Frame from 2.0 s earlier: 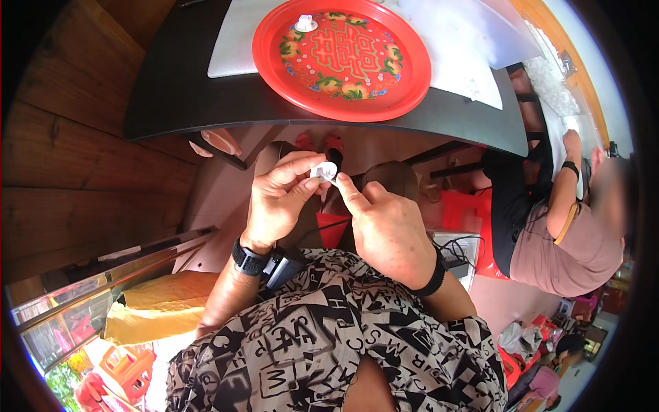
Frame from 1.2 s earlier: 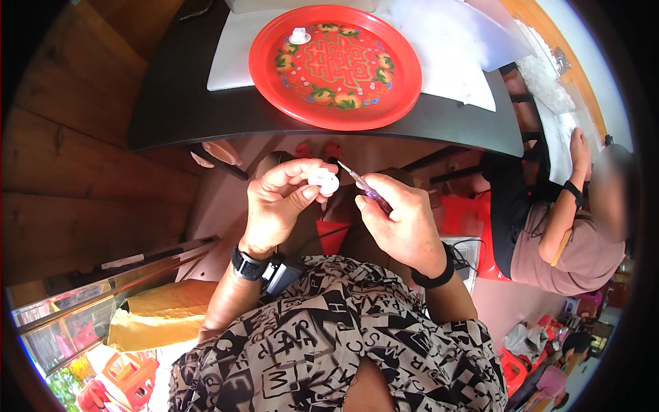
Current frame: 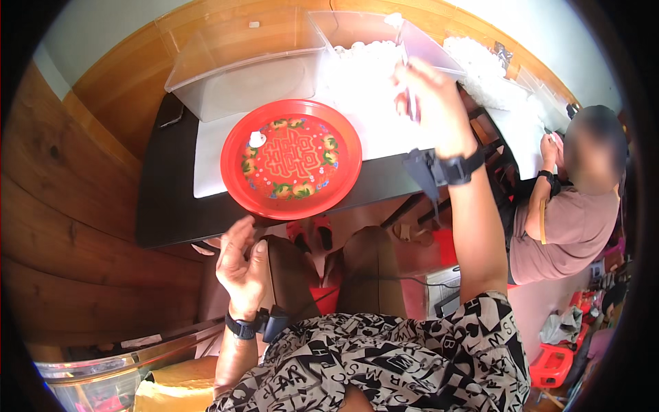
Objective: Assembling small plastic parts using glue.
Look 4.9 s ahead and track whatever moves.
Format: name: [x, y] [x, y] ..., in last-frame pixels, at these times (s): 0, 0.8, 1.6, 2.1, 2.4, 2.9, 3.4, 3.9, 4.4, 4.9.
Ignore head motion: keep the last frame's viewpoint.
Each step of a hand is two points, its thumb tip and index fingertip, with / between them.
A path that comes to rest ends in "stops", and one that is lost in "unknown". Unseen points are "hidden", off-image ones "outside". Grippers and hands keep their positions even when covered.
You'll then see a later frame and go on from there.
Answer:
small white plastic part: [256, 139] [256, 139] [262, 171] [274, 184] [296, 249] [320, 300] [328, 294] [336, 279] [318, 270] [296, 262]
purple-handled screwdriver: [411, 100] [389, 157] [386, 156] [385, 157] [397, 166] [333, 284] [349, 279] [356, 262] [335, 252] [336, 263]
left hand: [264, 245]/[250, 223] [316, 219]/[305, 208] [265, 175]/[254, 158] [267, 189]/[262, 171] [290, 251]/[279, 224] [319, 293]/[311, 272] [328, 299]/[322, 278] [325, 287]/[325, 264] [321, 276]/[319, 254] [297, 268]/[300, 253]
right hand: [399, 69]/[392, 73] [381, 157]/[379, 162] [378, 158]/[381, 163] [379, 158]/[378, 160] [386, 165]/[383, 166] [332, 288]/[319, 292] [346, 285]/[340, 282] [344, 277]/[344, 273] [332, 263]/[338, 261] [340, 274]/[334, 258]

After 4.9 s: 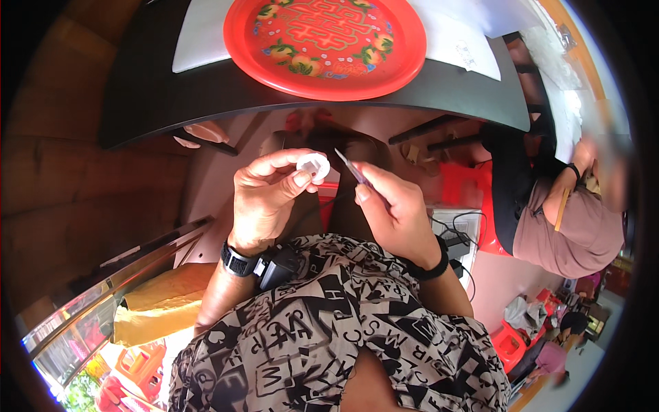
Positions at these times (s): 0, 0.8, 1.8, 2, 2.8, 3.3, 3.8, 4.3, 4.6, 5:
small white plastic part: [314, 167] [304, 158] [304, 153] [305, 156] [307, 154] [307, 154] [311, 157] [313, 163] [310, 150] [308, 144]
purple-handled screwdriver: [358, 175] [332, 176] [338, 176] [337, 176] [331, 169] [330, 168] [328, 167] [328, 164] [329, 162] [335, 176]
left hand: [306, 174]/[312, 154] [297, 168]/[303, 145] [300, 164]/[301, 140] [303, 168]/[303, 144] [304, 166]/[305, 143] [304, 166]/[305, 143] [307, 168]/[307, 145] [311, 171]/[314, 153] [308, 163]/[309, 144] [305, 158]/[303, 134]
right hand: [361, 191]/[357, 169] [347, 194]/[326, 152] [355, 199]/[335, 158] [352, 199]/[334, 157] [351, 199]/[334, 157] [349, 206]/[336, 155] [349, 207]/[337, 158] [356, 206]/[336, 160] [345, 190]/[334, 149] [344, 190]/[326, 158]

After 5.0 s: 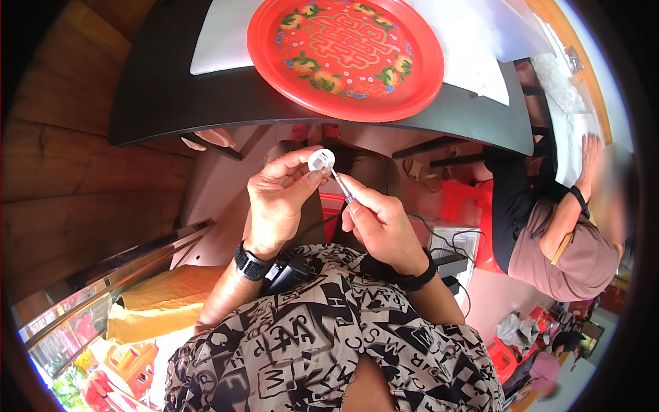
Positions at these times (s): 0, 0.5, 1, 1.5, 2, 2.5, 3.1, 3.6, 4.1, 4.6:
small white plastic part: [321, 161] [323, 163] [323, 164] [326, 169] [320, 171] [323, 175] [314, 167] [316, 166] [313, 170] [313, 155]
purple-handled screwdriver: [346, 194] [343, 197] [331, 183] [335, 183] [338, 183] [356, 192] [335, 182] [333, 179] [329, 179] [335, 176]
left hand: [317, 174]/[318, 150] [320, 179]/[319, 156] [319, 175]/[319, 156] [318, 176]/[322, 162] [318, 183]/[319, 161] [318, 184]/[320, 167] [313, 177]/[311, 155] [316, 176]/[313, 156] [311, 180]/[313, 164] [310, 169]/[307, 148]
right hand: [354, 208]/[338, 176] [347, 212]/[336, 177] [342, 216]/[332, 172] [360, 214]/[341, 173] [370, 212]/[343, 177] [362, 217]/[343, 180] [357, 218]/[344, 177] [352, 216]/[342, 173] [351, 206]/[334, 174] [345, 194]/[333, 164]

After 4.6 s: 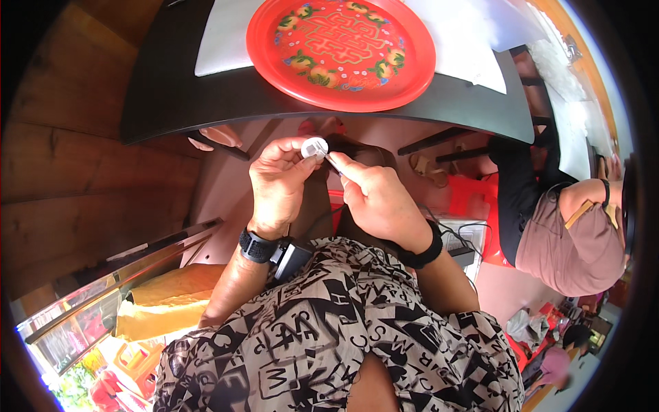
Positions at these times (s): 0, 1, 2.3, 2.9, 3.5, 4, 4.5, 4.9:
small white plastic part: [314, 148] [328, 152] [325, 147] [331, 152] [335, 157] [328, 147] stops
purple-handled screwdriver: [336, 167] [349, 178] [355, 178] [347, 167] [343, 166] [353, 161] [343, 163] [337, 160]
left hand: [312, 161]/[309, 142] [323, 163]/[321, 141] [315, 154]/[318, 133] [323, 162]/[328, 141] [325, 166]/[332, 149] [324, 161]/[325, 136] stops
right hand: [346, 184]/[334, 156] [359, 205]/[354, 170] [365, 201]/[358, 165] [362, 204]/[353, 159] [368, 201]/[358, 161] [375, 197]/[363, 155] [365, 197]/[356, 155] [363, 195]/[349, 159]

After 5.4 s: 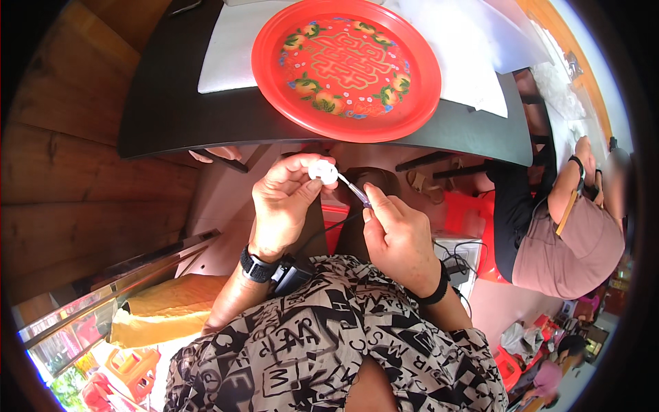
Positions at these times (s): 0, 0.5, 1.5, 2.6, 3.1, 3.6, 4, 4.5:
small white plastic part: [323, 172] [326, 175] [332, 178] [329, 174] [344, 187] [368, 184] hidden hidden
purple-handled screwdriver: [361, 196] [366, 198] [349, 196] [344, 189] [364, 195] [392, 186] [506, 34] [495, 13]
left hand: [320, 180]/[321, 158] [323, 186]/[317, 162] [326, 192]/[325, 167] [323, 185]/[323, 166] [337, 200]/[339, 176] [274, 144]/[274, 131] [263, 93]/[243, 74] [280, 86]/[257, 67]
right hand: [368, 215]/[369, 186] [370, 215]/[371, 190] [362, 229]/[356, 189] [363, 218]/[355, 185] [354, 200]/[358, 201] [381, 192]/[385, 192] [491, 35]/[490, 45] [483, 11]/[480, 15]

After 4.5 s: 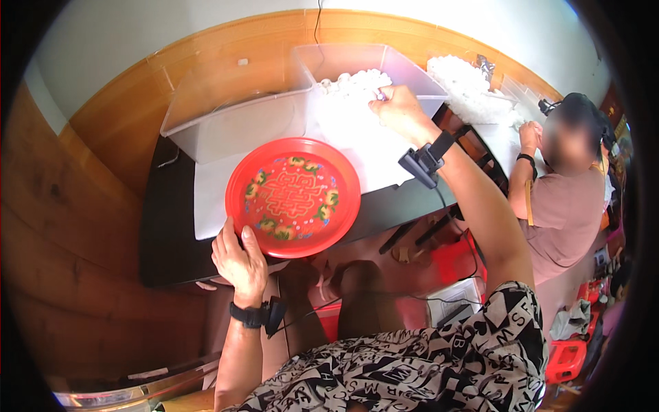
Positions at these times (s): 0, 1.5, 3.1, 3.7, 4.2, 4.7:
purple-handled screwdriver: [380, 96] hidden [423, 15] [489, 58] [481, 56] [441, 150]
empty clear plastic bin: [239, 105] [235, 105] [376, 39] [456, 64] [454, 60] [469, 64]
left hand: [248, 229]/[229, 218] [245, 232]/[224, 221] [280, 256]/[239, 228] [283, 258]/[239, 230] [279, 255]/[224, 223] [274, 253]/[223, 224]
right hand: [370, 101]/[371, 105] [263, 116]/[255, 109] [407, 30]/[429, 36] [478, 63]/[487, 68] [476, 61]/[489, 54] [435, 144]/[442, 151]

